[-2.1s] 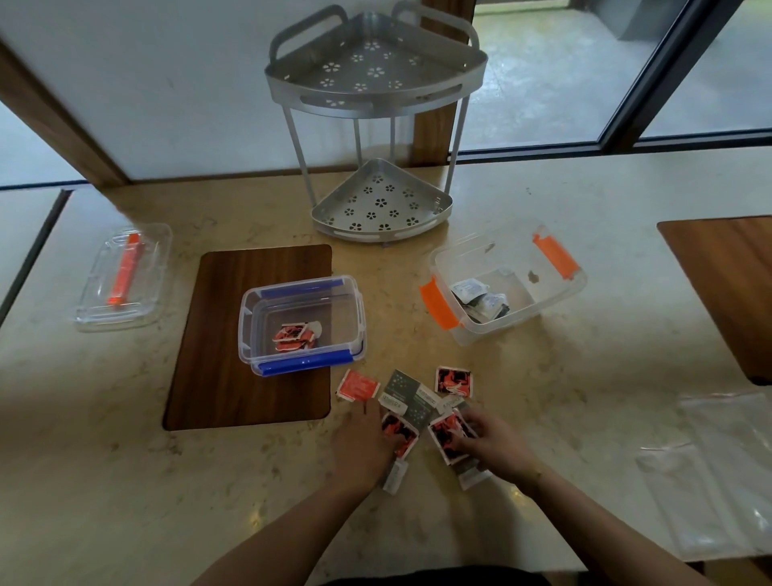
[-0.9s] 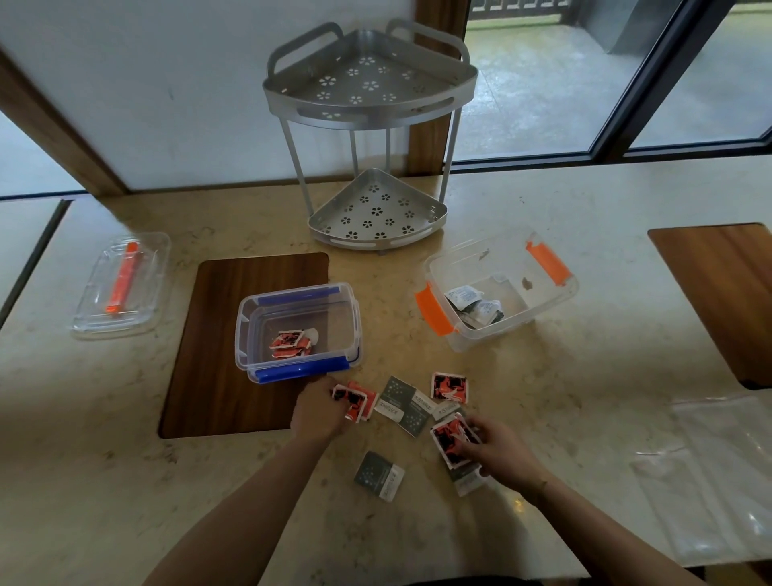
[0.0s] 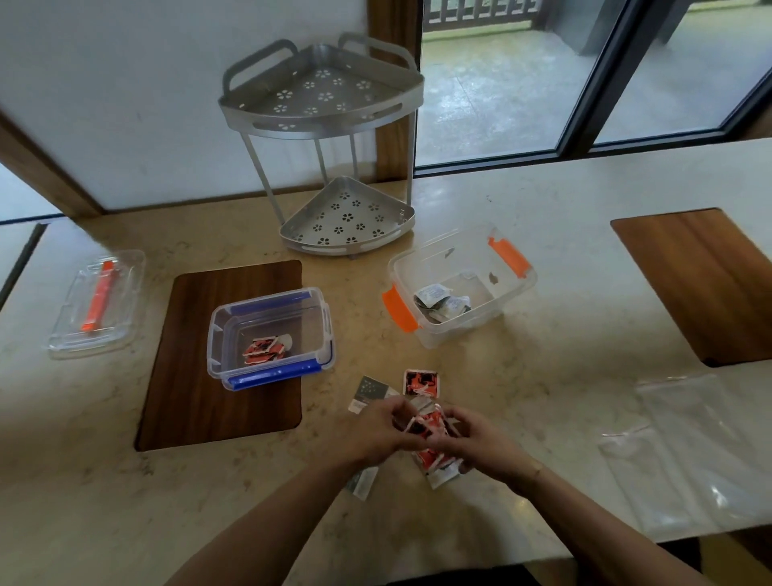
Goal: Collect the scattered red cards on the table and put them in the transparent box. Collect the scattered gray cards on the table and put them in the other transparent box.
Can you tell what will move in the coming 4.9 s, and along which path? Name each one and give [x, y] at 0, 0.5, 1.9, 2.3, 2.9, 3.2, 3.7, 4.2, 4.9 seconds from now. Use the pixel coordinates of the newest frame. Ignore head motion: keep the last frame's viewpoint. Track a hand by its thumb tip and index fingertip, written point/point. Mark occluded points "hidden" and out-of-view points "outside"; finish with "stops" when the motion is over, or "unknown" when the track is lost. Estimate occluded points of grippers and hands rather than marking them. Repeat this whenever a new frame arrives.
stack of red cards: [434, 440] [499, 446] [406, 426] [331, 406] [283, 338] [291, 323] [301, 327] stops
left hand: [426, 442]/[419, 421] [429, 383]/[422, 368] [399, 434]/[385, 425] [305, 416]/[306, 403] [262, 340]/[261, 331] [275, 322]/[271, 312] [288, 321]/[285, 323] [272, 317]/[270, 312] [326, 408]/[331, 402]
right hand: [428, 437]/[424, 416] [509, 465]/[506, 437] [403, 448]/[405, 416] [317, 418]/[328, 392] [281, 332]/[286, 325] [287, 317]/[287, 325] [293, 329]/[286, 334] [284, 312]/[289, 312] [412, 408]/[406, 385]

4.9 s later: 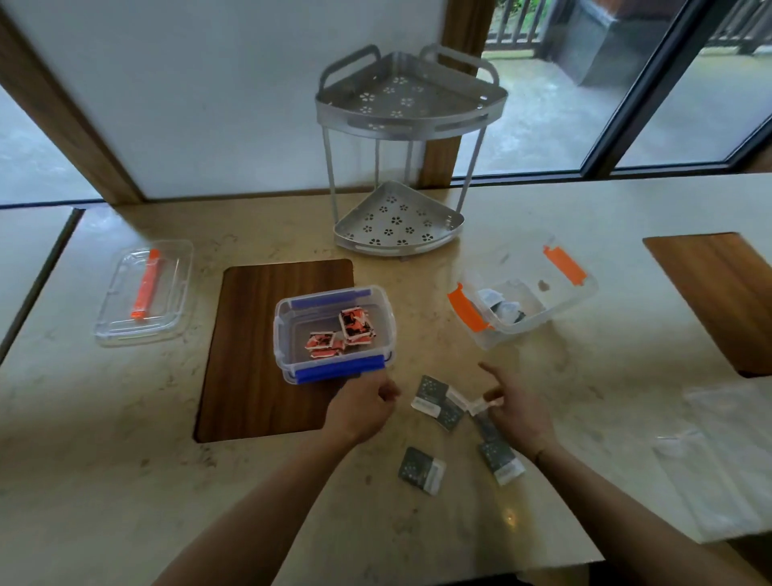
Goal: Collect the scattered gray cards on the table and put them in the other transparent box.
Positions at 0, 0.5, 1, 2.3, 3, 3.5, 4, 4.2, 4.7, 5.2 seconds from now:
gray card: [422, 470] [425, 475] [414, 473] [483, 419] [496, 454] [502, 448] [514, 423] hidden hidden hidden
stack of gray cards: [502, 460] [495, 458] [494, 456] [535, 416] [537, 423] [537, 425] [529, 433] [530, 430] [536, 430] [529, 424]
gray card: [484, 419] [484, 419] [484, 419] [526, 413] [530, 420] [530, 423] hidden hidden hidden hidden
gray card: [429, 395] [429, 395] [429, 395] [429, 395] [429, 395] [429, 395] [429, 395] [429, 395] [427, 390] [460, 417]
left hand: [400, 403]/[404, 397] [428, 475]/[434, 451] [422, 472]/[419, 457] [491, 414]/[481, 393] [500, 428]/[496, 409] [503, 430]/[501, 429] [525, 412]/[516, 411] [483, 392]/[474, 390] [431, 389]/[419, 385] [457, 418]/[453, 410]
right hand: [486, 404]/[477, 383] [497, 467]/[514, 444] [499, 468]/[506, 449] [545, 420]/[539, 402] [549, 425]/[540, 404] [549, 428]/[538, 408] [538, 431]/[527, 415] [543, 435]/[532, 413] [548, 435]/[538, 412] [538, 428]/[530, 407]

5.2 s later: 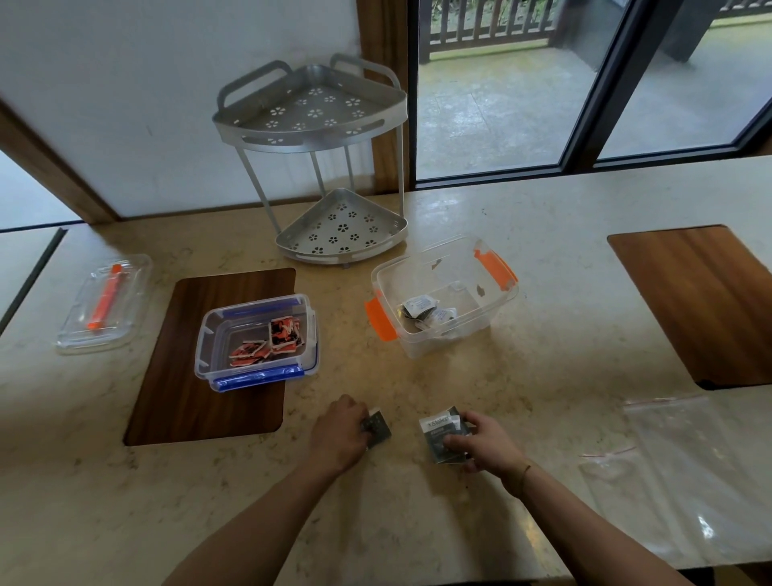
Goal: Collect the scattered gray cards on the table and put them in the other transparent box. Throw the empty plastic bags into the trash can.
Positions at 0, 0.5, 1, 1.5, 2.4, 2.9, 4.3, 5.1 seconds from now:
stack of gray cards: [445, 436] [447, 443] [410, 437] [428, 410] [449, 271] [441, 283] [454, 293] [454, 293]
gray card: [375, 428] [398, 435] hidden hidden hidden hidden hidden hidden
gray card: [372, 425] [395, 451] hidden hidden hidden hidden hidden hidden
left hand: [371, 429]/[369, 420] [397, 446]/[395, 427] [407, 446]/[398, 425] [405, 413]/[409, 402] [447, 279]/[437, 272] [438, 291]/[439, 293] [525, 350]/[526, 333] [649, 459]/[642, 429]
right hand: [446, 441]/[446, 419] [446, 447]/[449, 426] [406, 442]/[413, 423] [429, 422]/[432, 395] [466, 266]/[462, 266] [449, 287]/[447, 290] [591, 373]/[606, 351] outside

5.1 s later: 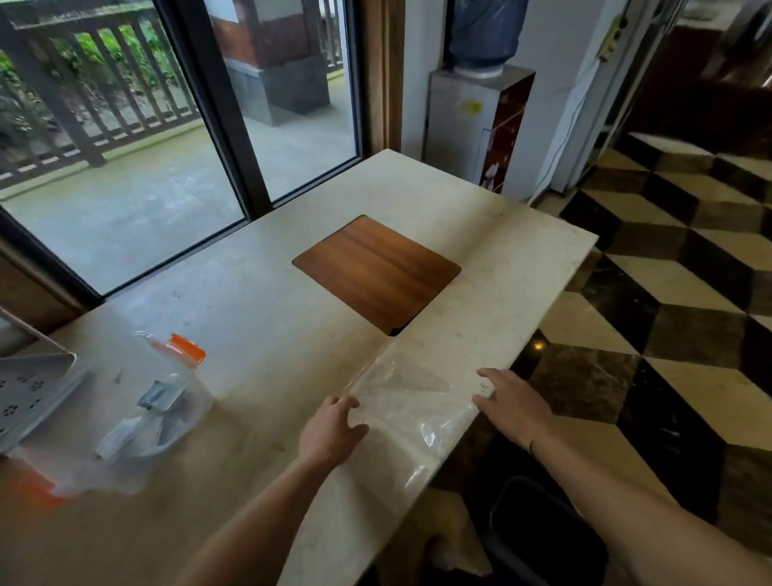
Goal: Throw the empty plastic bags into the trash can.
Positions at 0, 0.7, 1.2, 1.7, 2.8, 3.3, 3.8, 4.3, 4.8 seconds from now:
small clear plastic bag: [384, 463] [381, 467] [388, 471] [391, 467] [592, 494] [585, 505] [539, 526] [525, 528] hidden
large clear plastic bag: [416, 396] [410, 399] [427, 404] [427, 403] [739, 527] [706, 571] [594, 543] [557, 546] hidden
left hand: [367, 422]/[359, 400] [355, 438]/[353, 425] [353, 438]/[356, 437] [367, 430]/[362, 426] [596, 473]/[601, 477] [590, 485]/[596, 490] [538, 503]/[543, 508] [527, 512]/[528, 517] [507, 519]/[502, 519]
right hand: [473, 393]/[478, 369] [449, 412]/[462, 382] [469, 424]/[480, 392] [474, 427]/[481, 420] outside/[771, 516] [739, 566]/[730, 580] [613, 538]/[604, 537] [573, 535]/[564, 534] [556, 550]/[557, 555]

